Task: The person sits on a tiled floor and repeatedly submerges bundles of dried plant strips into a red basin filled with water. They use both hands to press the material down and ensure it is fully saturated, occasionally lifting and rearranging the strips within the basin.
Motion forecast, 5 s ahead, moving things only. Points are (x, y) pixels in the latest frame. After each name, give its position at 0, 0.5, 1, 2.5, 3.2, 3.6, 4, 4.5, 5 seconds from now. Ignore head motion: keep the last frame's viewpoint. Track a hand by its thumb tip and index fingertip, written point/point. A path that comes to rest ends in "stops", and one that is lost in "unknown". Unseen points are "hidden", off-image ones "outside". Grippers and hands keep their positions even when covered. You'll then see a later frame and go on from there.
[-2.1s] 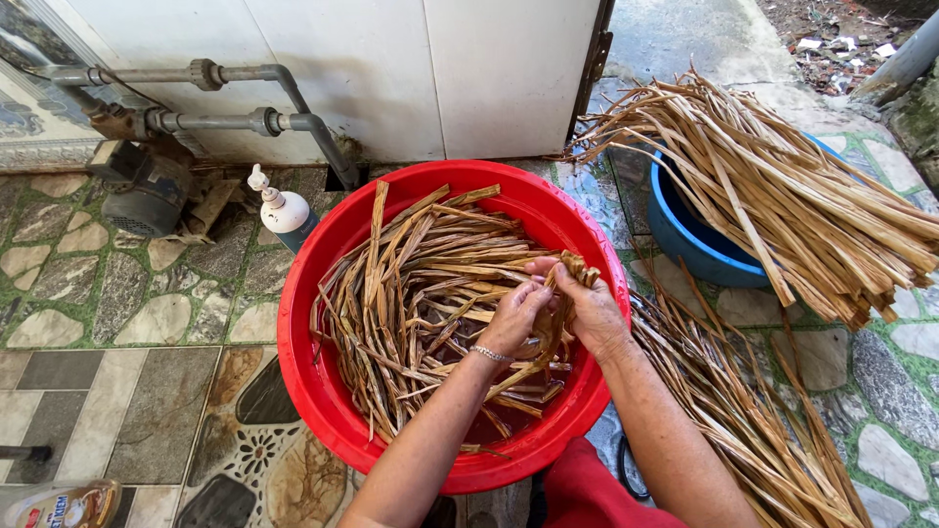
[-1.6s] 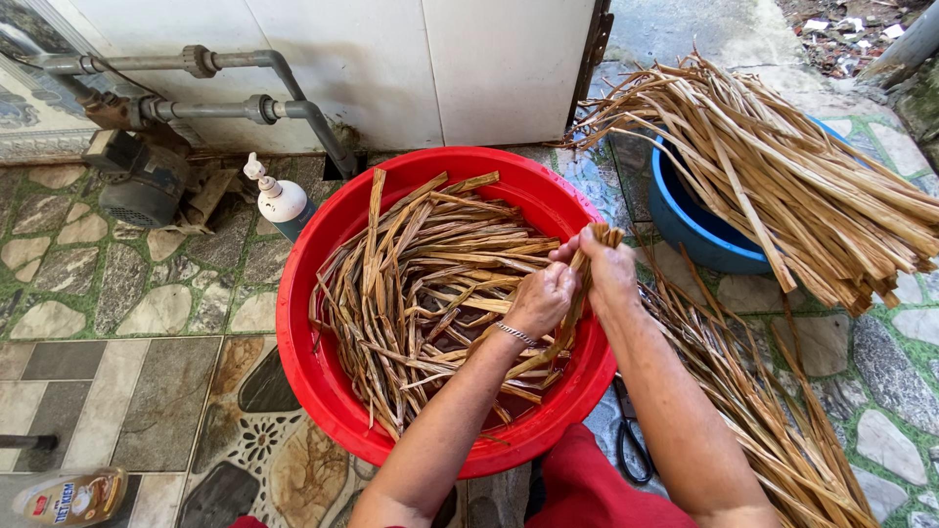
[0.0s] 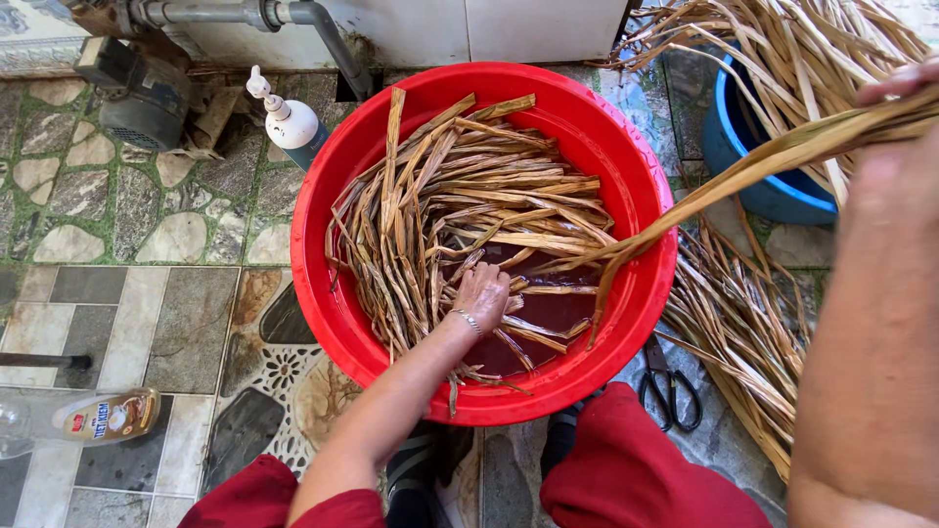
bundle of wet tan plant strips: (741, 176) (593, 272) (601, 257) (713, 204) (730, 188) (633, 260) (620, 263) (621, 241) (626, 198)
left hand: (504, 299)/(500, 290) (551, 211)/(562, 222) (598, 191)/(604, 211) (527, 304)/(519, 311) (505, 284)/(498, 280) (503, 315)/(503, 312) (557, 206)/(561, 202) (620, 192)/(610, 199) (631, 141)/(615, 154)
right hand: outside (596, 185)/(580, 183) (631, 161)/(609, 166) (911, 111)/(894, 105) outside/(919, 85) (655, 178)/(659, 169) (623, 180)/(614, 170) (656, 158)/(637, 144) (660, 74)/(647, 85)

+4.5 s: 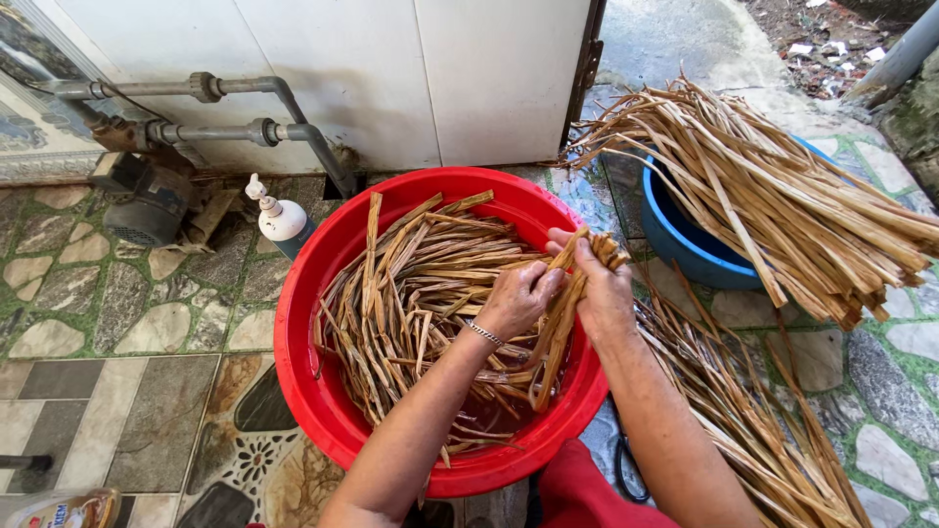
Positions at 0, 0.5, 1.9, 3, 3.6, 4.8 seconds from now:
bundle of wet tan plant strips: (562, 311) (563, 273) (640, 276) (563, 357) (575, 291) (530, 336)
left hand: (557, 270)/(550, 276) (556, 230)/(547, 240) (492, 360)/(489, 370) (407, 386)/(418, 363) (445, 366)/(439, 352) (437, 409)/(447, 377)
right hand: (579, 242)/(564, 232) (570, 181)/(562, 188) (749, 194)/(746, 193) (544, 308)/(547, 311) (580, 238)/(577, 241) (505, 310)/(508, 304)

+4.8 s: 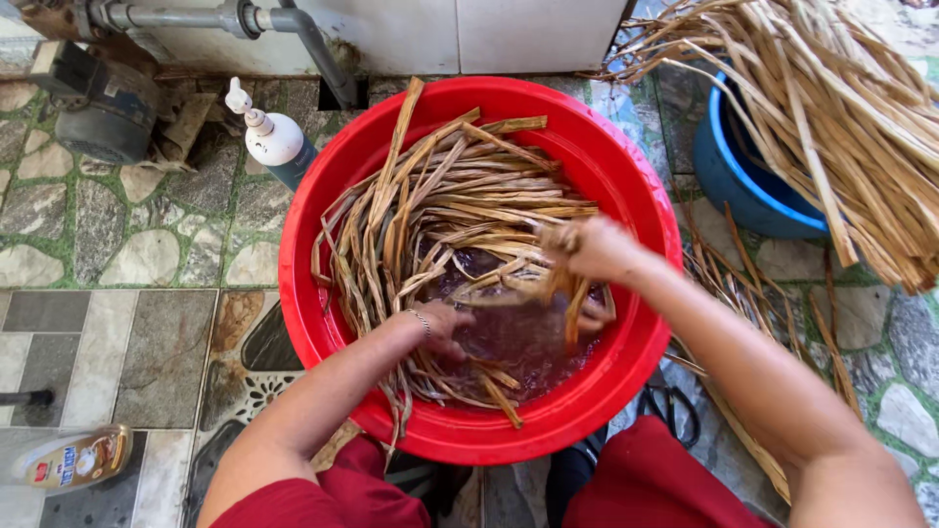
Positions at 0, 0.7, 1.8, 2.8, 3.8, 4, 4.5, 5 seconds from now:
bundle of wet tan plant strips: (566, 286) hidden (789, 437) hidden hidden hidden hidden hidden
thin bundle of wet tan plant strips: hidden hidden hidden (574, 255) (687, 277) (679, 273) (597, 291) (607, 342)
left hand: (465, 364)/(473, 327) (459, 335)/(462, 317) (448, 334)/(451, 320) (556, 282)/(555, 279) (656, 318)/(642, 319) (638, 327)/(625, 328) (472, 337)/(456, 349) (541, 328)/(539, 320)

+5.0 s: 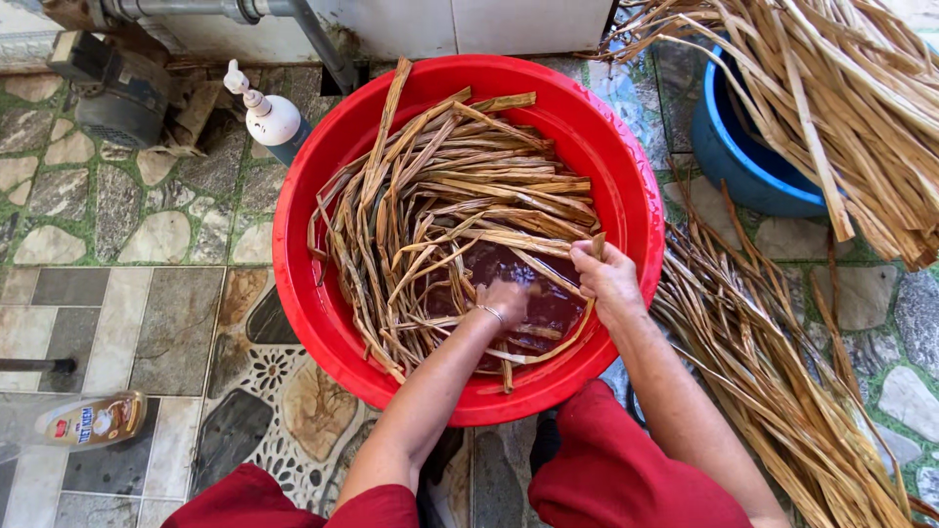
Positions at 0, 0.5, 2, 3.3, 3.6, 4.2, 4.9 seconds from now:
thin bundle of wet tan plant strips: (584, 311) (585, 290) (585, 319) (595, 270) (615, 263) (636, 233) (620, 254)
left hand: (525, 301)/(525, 293) (579, 251)/(577, 239) (447, 323)/(444, 328) (601, 257)/(599, 255) (586, 289)/(576, 288) (463, 287)/(458, 290) (516, 320)/(516, 320)
right hand: (575, 251)/(576, 247) (588, 236)/(575, 228) (680, 206)/(670, 218) (615, 229)/(599, 232) (706, 180)/(693, 192) (837, 142)/(813, 153) (667, 166)/(670, 164)

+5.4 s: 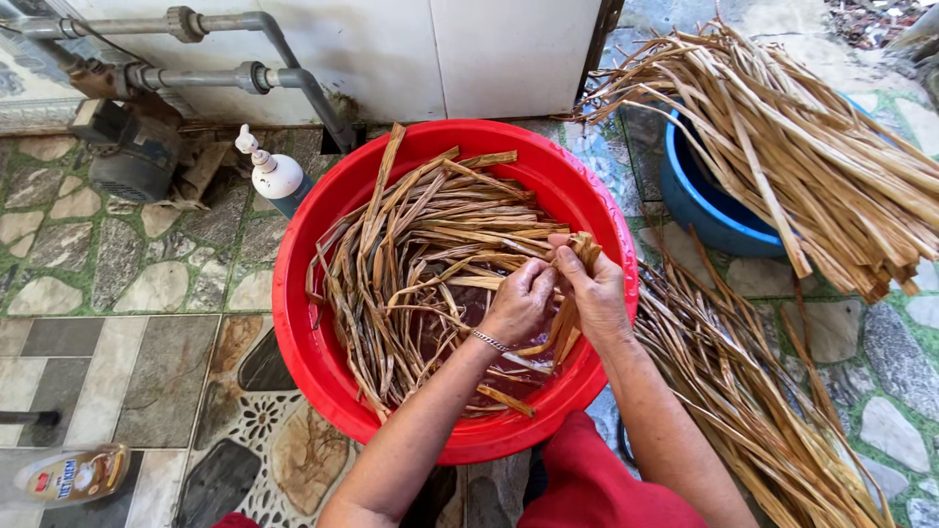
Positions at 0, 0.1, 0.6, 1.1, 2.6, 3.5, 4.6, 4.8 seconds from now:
thin bundle of wet tan plant strips: (569, 305) (574, 310) (578, 309) (618, 281) (577, 302) (561, 298) (670, 258) (666, 276)
left hand: (553, 271)/(555, 281) (563, 270)/(563, 279) (584, 279)/(578, 287) (571, 332)/(563, 331) (509, 297)/(512, 303) (523, 269)/(526, 263) (420, 332)/(421, 331) (428, 337)/(431, 333)
right hand: (567, 253)/(560, 244) (574, 249)/(565, 246) (601, 238)/(588, 250) (728, 192)/(709, 197) (561, 254)/(557, 260) (559, 253)/(545, 249) (863, 185)/(828, 191) (844, 200)/(813, 209)

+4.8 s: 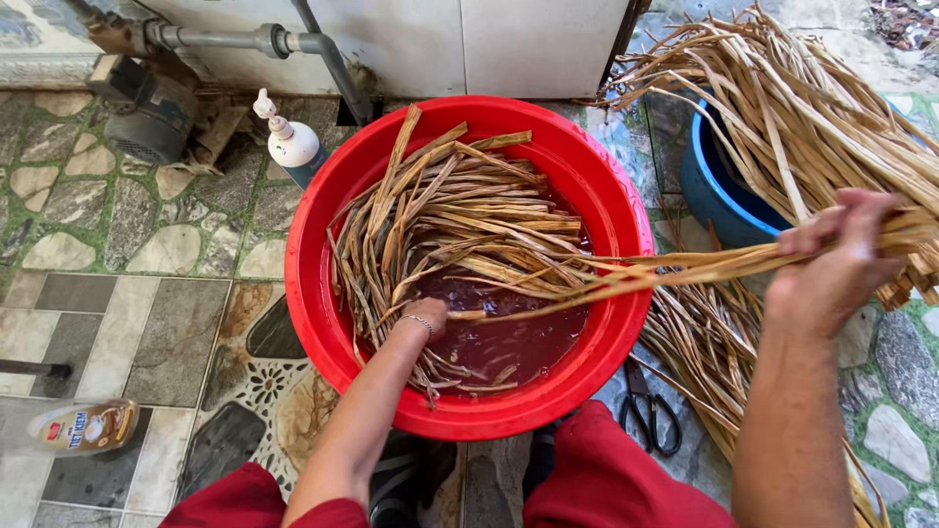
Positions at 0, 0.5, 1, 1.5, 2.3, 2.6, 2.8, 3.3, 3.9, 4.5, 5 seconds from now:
thin bundle of wet tan plant strips: (682, 271) (569, 300) (624, 280) (635, 256) (631, 322) (549, 397) (582, 381) (562, 337) (571, 321) (587, 314) (620, 272)
left hand: (438, 322)/(441, 319) (555, 265)/(555, 267) (604, 302)/(595, 301) (582, 319)/(573, 318) (452, 335)/(448, 336) (524, 285)/(536, 271) (544, 355)/(540, 336) (535, 308)/(540, 297) (567, 280)/(567, 276) (592, 294)/(592, 300) (601, 300)/(589, 304)
right hand: (874, 199)/(841, 207) (571, 247)/(558, 245) (676, 223)/(662, 228) (752, 185)/(738, 186) (716, 236)/(704, 256) (577, 318)/(572, 342) (623, 307)/(611, 324) (583, 292)/(573, 289) (590, 278)/(583, 271) (606, 258)/(596, 260) (686, 205)/(678, 205)

